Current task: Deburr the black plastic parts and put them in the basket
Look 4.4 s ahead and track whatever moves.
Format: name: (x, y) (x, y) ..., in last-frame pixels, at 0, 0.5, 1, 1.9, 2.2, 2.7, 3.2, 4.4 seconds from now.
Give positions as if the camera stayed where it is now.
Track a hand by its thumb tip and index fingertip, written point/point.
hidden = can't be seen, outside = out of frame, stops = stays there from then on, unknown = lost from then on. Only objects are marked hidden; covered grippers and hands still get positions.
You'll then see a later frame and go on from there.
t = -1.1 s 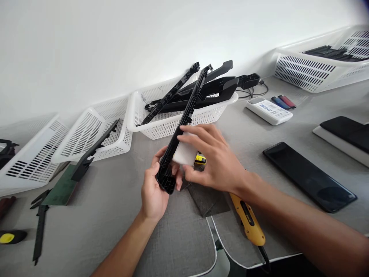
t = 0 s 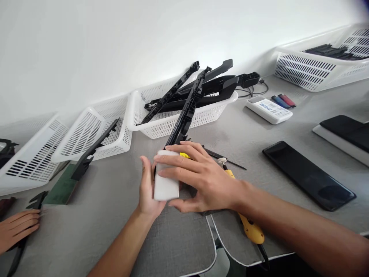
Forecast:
long black plastic trim part: (181, 131) (177, 125) (184, 123) (193, 125) (193, 125) (187, 123) (174, 134) (189, 156)
white and gray sanding sponge: (167, 175) (176, 164) (180, 148) (181, 146) (196, 127) (197, 134) (186, 155) (178, 172)
left hand: (144, 151)/(170, 154) (150, 152)/(163, 152) (160, 155)/(174, 148) (142, 160)/(181, 153) (173, 159)/(180, 148) (169, 158)/(175, 149) (173, 157)/(174, 150) (188, 175)/(182, 182)
right hand: (169, 198)/(161, 172) (179, 190)/(163, 174) (176, 168)/(174, 146) (175, 167)/(174, 142) (192, 140)/(193, 120) (193, 151)/(185, 133) (188, 168)/(176, 151) (177, 196)/(168, 168)

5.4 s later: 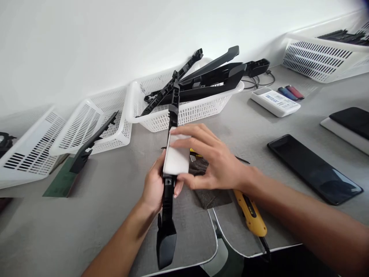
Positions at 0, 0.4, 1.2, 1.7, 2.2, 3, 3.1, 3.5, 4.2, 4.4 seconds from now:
long black plastic trim part: (171, 158) (169, 172) (173, 179) (176, 188) (166, 176) (168, 173) (173, 175) (174, 175) (172, 179) (162, 164)
white and gray sanding sponge: (178, 153) (177, 151) (173, 160) (176, 154) (175, 154) (194, 130) (201, 123) (209, 115) (178, 154) (171, 182)
left hand: (169, 149)/(177, 173) (158, 149)/(178, 174) (160, 148)/(193, 182) (179, 160)/(191, 188) (169, 145)/(175, 176) (172, 148)/(176, 183) (175, 150)/(179, 186) (173, 156)/(194, 158) (163, 147)/(178, 168) (155, 145)/(171, 147)
right hand: (177, 179)/(170, 151) (175, 177)/(167, 154) (172, 189)/(166, 157) (176, 178)/(167, 156) (175, 180)/(167, 153) (191, 143)/(189, 126) (194, 137)/(194, 118) (200, 128)/(204, 112) (177, 182)/(177, 159) (170, 214)/(166, 191)

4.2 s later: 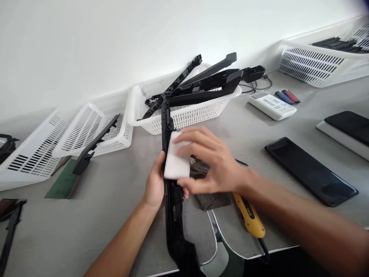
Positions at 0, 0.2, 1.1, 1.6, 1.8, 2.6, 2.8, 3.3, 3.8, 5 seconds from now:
long black plastic trim part: (172, 181) (163, 165) (170, 179) (171, 179) (169, 180) (169, 181) (167, 179) (171, 181) (159, 171) (167, 143)
white and gray sanding sponge: (178, 156) (171, 183) (169, 159) (183, 151) (189, 144) (183, 152) (176, 142) (179, 145) (165, 204) (172, 171)
left hand: (164, 149)/(178, 170) (155, 147)/(171, 149) (166, 154)/(172, 162) (172, 152)/(180, 172) (170, 150)/(178, 174) (173, 151)/(176, 166) (173, 151)/(177, 162) (173, 154)/(183, 166) (129, 147)/(164, 144) (149, 146)/(170, 147)
right hand: (177, 183)/(177, 160) (170, 214)/(166, 192) (173, 192)/(167, 162) (186, 158)/(181, 146) (199, 129)/(193, 129) (186, 137)/(189, 131) (178, 151)/(195, 136) (176, 167)/(179, 125) (178, 228)/(154, 198) (179, 197)/(169, 170)

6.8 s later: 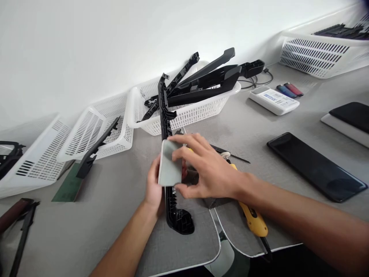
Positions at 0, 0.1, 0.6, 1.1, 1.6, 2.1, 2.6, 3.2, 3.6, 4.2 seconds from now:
long black plastic trim part: (168, 152) (171, 156) (171, 171) (174, 186) (177, 190) (179, 187) (176, 190) (171, 193) (178, 199) (180, 204)
white and gray sanding sponge: (171, 163) (179, 144) (179, 146) (174, 155) (184, 137) (180, 149) (179, 149) (185, 136) (186, 133) (182, 141)
left hand: (163, 152)/(173, 160) (165, 152)/(174, 158) (164, 149)/(182, 158) (165, 150)/(178, 164) (176, 157)/(186, 165) (164, 151)/(177, 140) unknown
right hand: (179, 182)/(176, 164) (182, 167)/(182, 150) (180, 169)/(183, 148) (180, 178)/(180, 155) (185, 162)/(186, 143) (188, 169)/(182, 150) (184, 170)/(184, 149) (185, 159)/(186, 137) (185, 158)/(185, 132) (185, 160)/(182, 133)

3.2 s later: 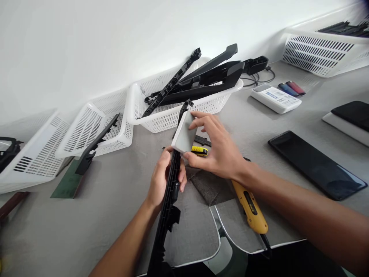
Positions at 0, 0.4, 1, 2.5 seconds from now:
long black plastic trim part: (171, 191) (177, 197) (179, 201) (151, 192)
white and gray sanding sponge: (184, 133) (186, 130) (181, 138) (176, 180)
left hand: (171, 149)/(182, 160) (175, 149)/(188, 175) (173, 149)/(190, 171) (138, 143)/(150, 139)
right hand: (185, 157)/(186, 134) (185, 156)/(185, 129) (184, 158)/(182, 130) (184, 196)/(171, 174)

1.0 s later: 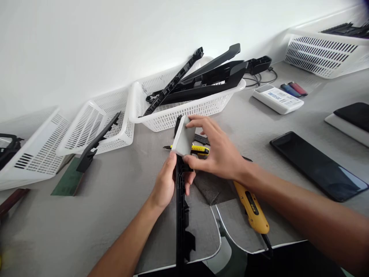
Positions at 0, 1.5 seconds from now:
long black plastic trim part: (181, 200) (153, 191)
white and gray sanding sponge: (184, 137) (178, 179)
left hand: (175, 148)/(192, 171) (140, 142)/(152, 137)
right hand: (187, 157)/(185, 129) (186, 195)/(172, 173)

